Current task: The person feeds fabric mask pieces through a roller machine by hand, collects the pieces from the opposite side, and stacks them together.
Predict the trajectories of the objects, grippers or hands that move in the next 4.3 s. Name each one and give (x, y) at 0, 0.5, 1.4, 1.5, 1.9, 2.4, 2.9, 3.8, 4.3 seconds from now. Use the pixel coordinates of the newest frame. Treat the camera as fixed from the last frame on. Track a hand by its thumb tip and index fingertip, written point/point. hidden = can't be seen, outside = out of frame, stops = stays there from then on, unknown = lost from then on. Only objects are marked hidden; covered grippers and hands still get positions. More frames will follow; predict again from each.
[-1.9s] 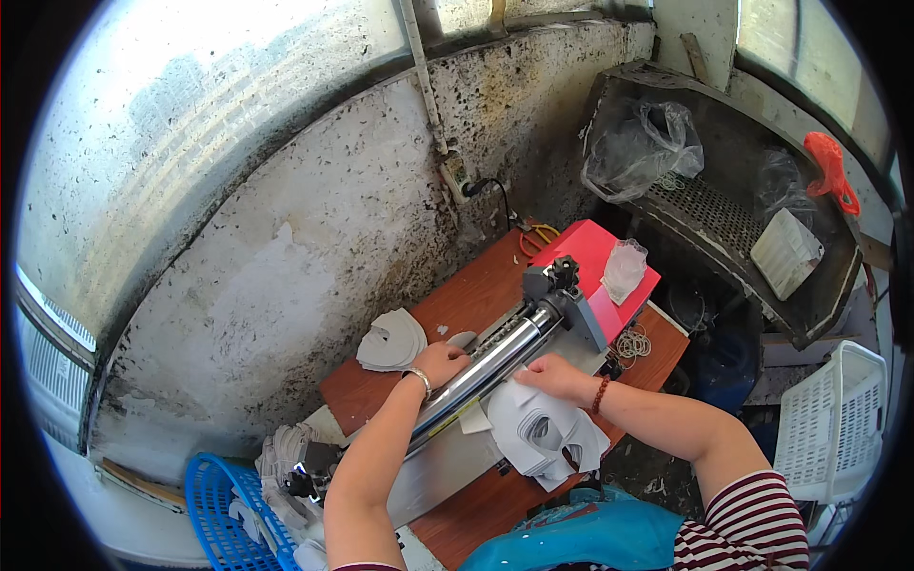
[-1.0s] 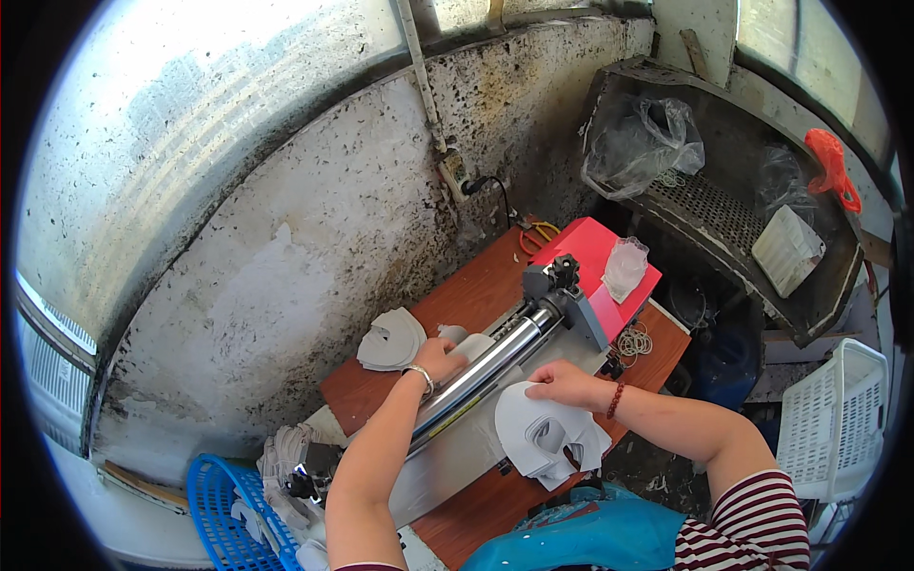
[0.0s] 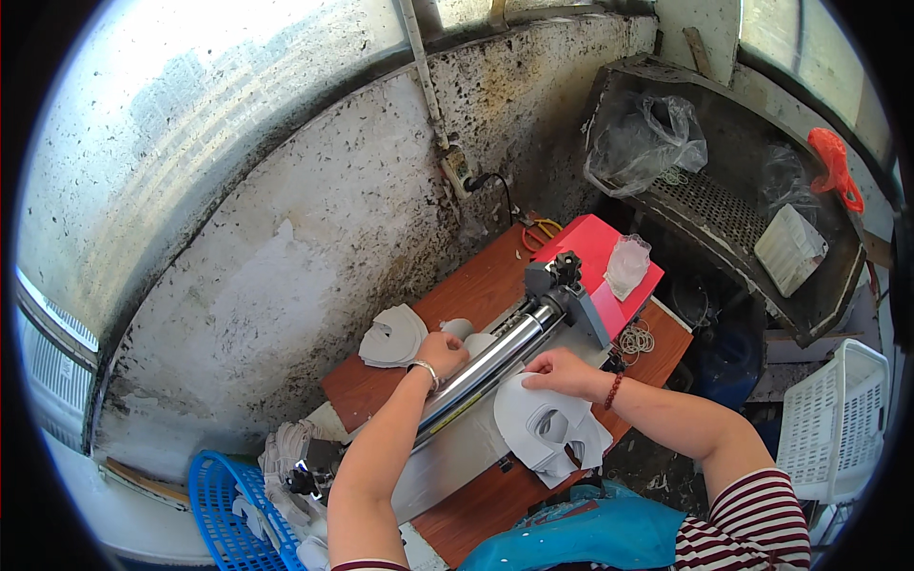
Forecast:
bunch of white fabric pieces: (456, 330) (437, 301) (451, 326) (454, 315) (457, 332) (464, 338) (450, 302) (462, 339) (437, 302)
left hand: (466, 352)/(461, 352) (434, 332)/(446, 301) (442, 330)/(441, 320) (439, 325)/(441, 307) (465, 357)/(463, 354) (450, 348)/(460, 340) (427, 319)/(431, 289) (462, 359)/(465, 355) (426, 317)/(428, 289)

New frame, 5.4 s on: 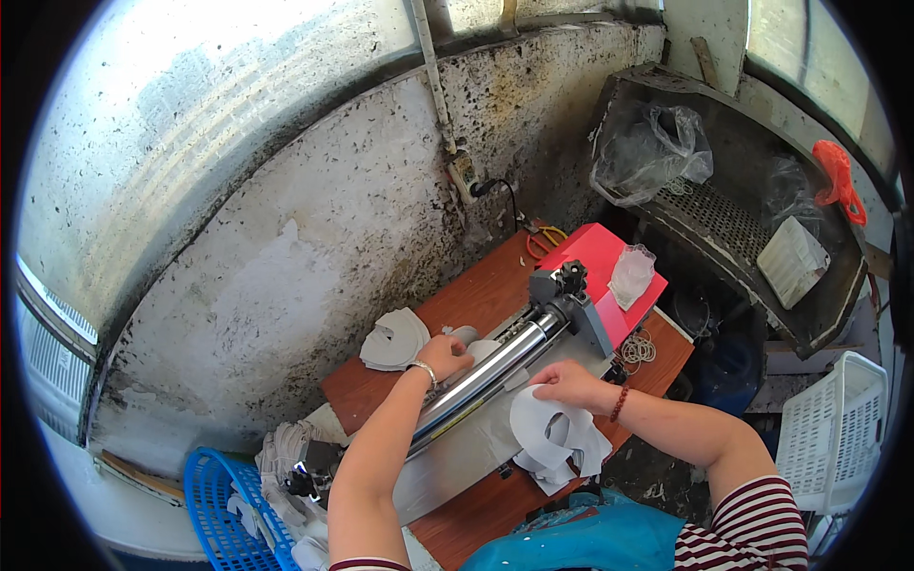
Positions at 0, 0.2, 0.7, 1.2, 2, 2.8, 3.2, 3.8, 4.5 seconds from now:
bunch of white fabric pieces: (546, 420) (545, 422) (525, 411) hidden hidden hidden hidden hidden hidden
bunch of white fabric pieces: (460, 337) (458, 335) (440, 324) (465, 337) (406, 338) hidden hidden hidden hidden
left hand: (463, 359)/(463, 358) (447, 340)/(441, 337) (416, 335)/(431, 322) (457, 344)/(450, 345) (410, 370)/(414, 358) (486, 362)/(480, 363) (526, 324)/(514, 329) (453, 380)/(443, 381) (464, 373)/(451, 377)
right hand: (534, 393)/(539, 394) (539, 395)/(539, 391) (548, 417)/(539, 409) (529, 433)/(530, 428) (569, 456)/(568, 451) (603, 422)/(602, 412) (645, 341)/(642, 333) (638, 259)/(636, 259) (637, 345)/(636, 339)

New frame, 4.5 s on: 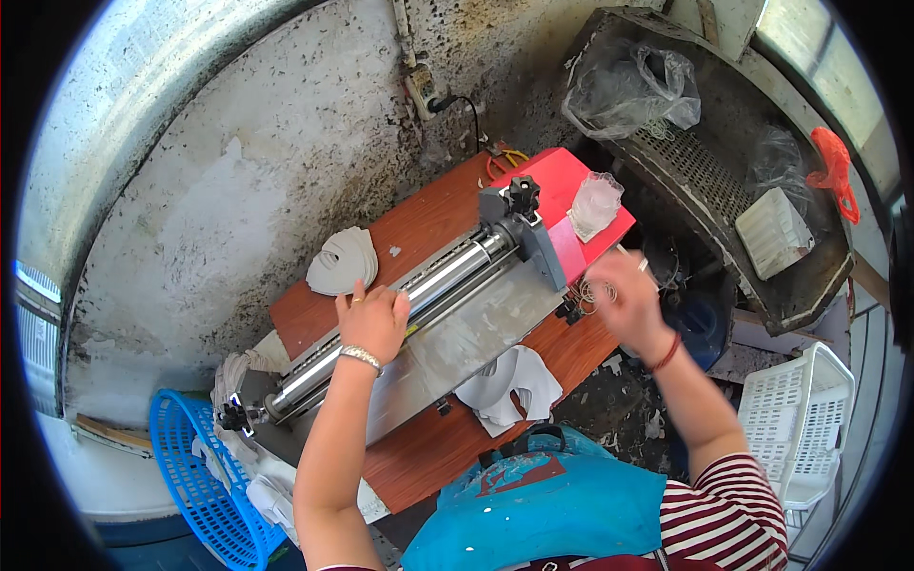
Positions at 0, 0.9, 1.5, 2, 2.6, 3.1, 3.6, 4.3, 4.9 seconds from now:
bunch of white fabric pieces: (511, 384) (501, 386) (524, 389) (516, 375) (514, 391) (475, 363) (474, 363) (468, 354) (479, 358)
left hand: (402, 296)/(391, 300) (509, 425)/(510, 420) (519, 409)/(521, 398) (501, 400)/(491, 372) (498, 424)/(481, 389) (395, 347)/(395, 331) (413, 282)/(415, 288) (406, 281)/(416, 275) (384, 258)/(394, 227)
right hand: (598, 284)/(597, 276) (528, 401)/(518, 393) (542, 394)/(540, 382) (536, 381)/(544, 359) (536, 394)/(537, 382) (491, 331)/(500, 346) (463, 314)/(475, 328) (467, 311)/(485, 323) (484, 323)/(498, 328)

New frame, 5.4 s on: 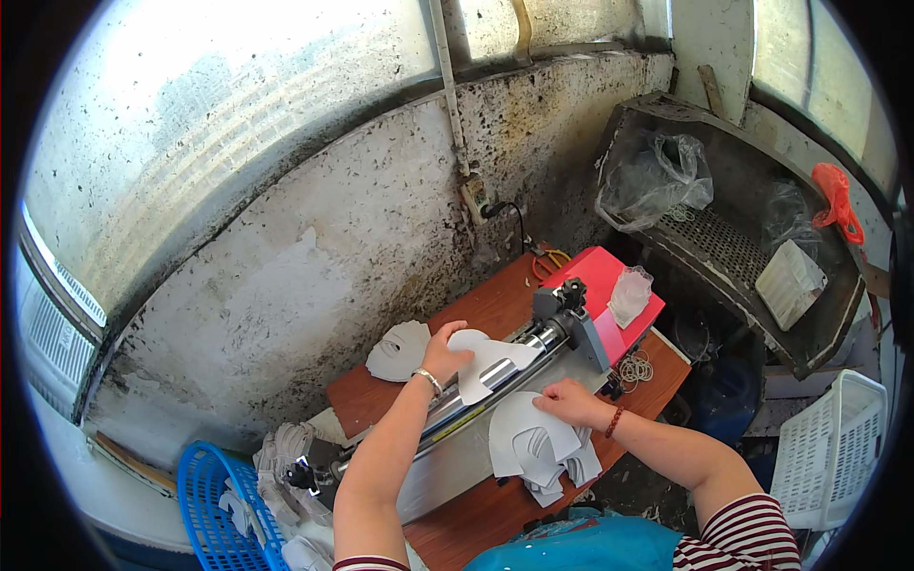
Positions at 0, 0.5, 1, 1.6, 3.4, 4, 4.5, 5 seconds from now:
bunch of white fabric pieces: (484, 357) (486, 362) (487, 352) (474, 356) (466, 358) (454, 337) (469, 335) (476, 351)
left hand: (471, 354)/(465, 325) (475, 346)/(478, 332) (460, 334)/(464, 304) (476, 369)/(477, 367) (465, 372)/(469, 370) (459, 354)/(470, 346) (447, 338)/(453, 321) (469, 361)/(469, 358)
right hand: (537, 401)/(549, 409) (524, 391)/(529, 400) (525, 390)/(526, 403) (520, 396)/(535, 403) (523, 391)/(536, 402) (530, 393)/(543, 402) stops

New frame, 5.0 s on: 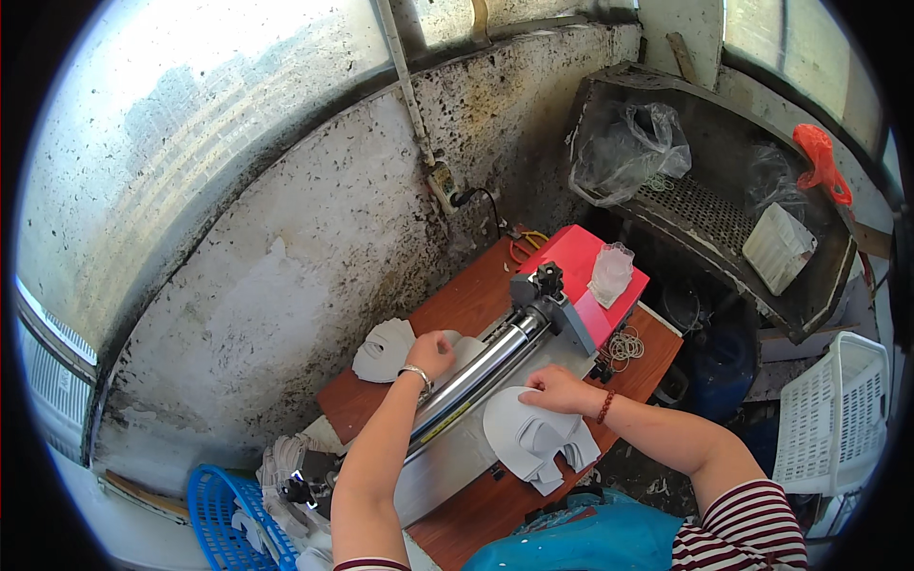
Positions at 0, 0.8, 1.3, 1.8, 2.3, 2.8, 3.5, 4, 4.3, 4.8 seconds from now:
bunch of white fabric pieces: (526, 428) (527, 419) (527, 420) (528, 416) (532, 428) (525, 420) (524, 412) (509, 408) (493, 394) hidden
bunch of white fabric pieces: (458, 345) (449, 339) (456, 344) (440, 313) (459, 342) (435, 308) (449, 320) (459, 345) (460, 343) (412, 326)
left hand: (452, 356)/(451, 353) (437, 337)/(434, 330) (466, 357)/(464, 356) (435, 338)/(449, 321) (444, 350)/(440, 342) (420, 335)/(431, 325) (428, 335)/(434, 317) (467, 359)/(464, 358) (467, 356)/(462, 358) (393, 321)/(387, 310)
right hand: (521, 394)/(531, 397) (524, 390)/(535, 393) (517, 389)/(527, 387) (520, 386)/(532, 386) (526, 414)/(524, 396) (517, 389)/(535, 394) (520, 383)/(526, 380) (516, 383)/(524, 381) (517, 381)/(525, 378) (557, 405)/(565, 401)

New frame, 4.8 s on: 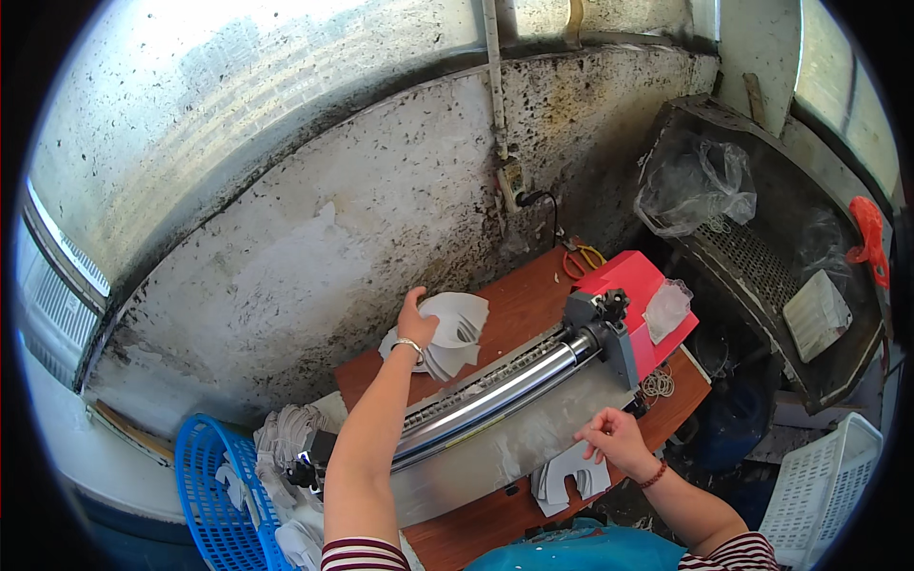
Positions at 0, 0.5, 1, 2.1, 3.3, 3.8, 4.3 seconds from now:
bunch of white fabric pieces: (453, 321) (427, 338) hidden hidden hidden hidden hidden
bunch of white fabric pieces: (570, 474) (570, 474) (570, 474) (562, 484) (553, 447) stops
bunch of white fabric pieces: hidden hidden hidden hidden (489, 328) (497, 356) (485, 353)
left hand: (435, 313)/(430, 300) (429, 363)/(430, 348) (459, 364)/(461, 351) (515, 362)/(508, 369) (467, 331)/(478, 309) (485, 356)/(483, 349) (473, 351)/(466, 351)
right hand: (587, 433)/(596, 431) (604, 458)/(611, 456) (591, 467)/(601, 446) (583, 471)/(579, 464) (562, 415)/(569, 427) (555, 408)/(565, 422) (555, 415)/(556, 418)

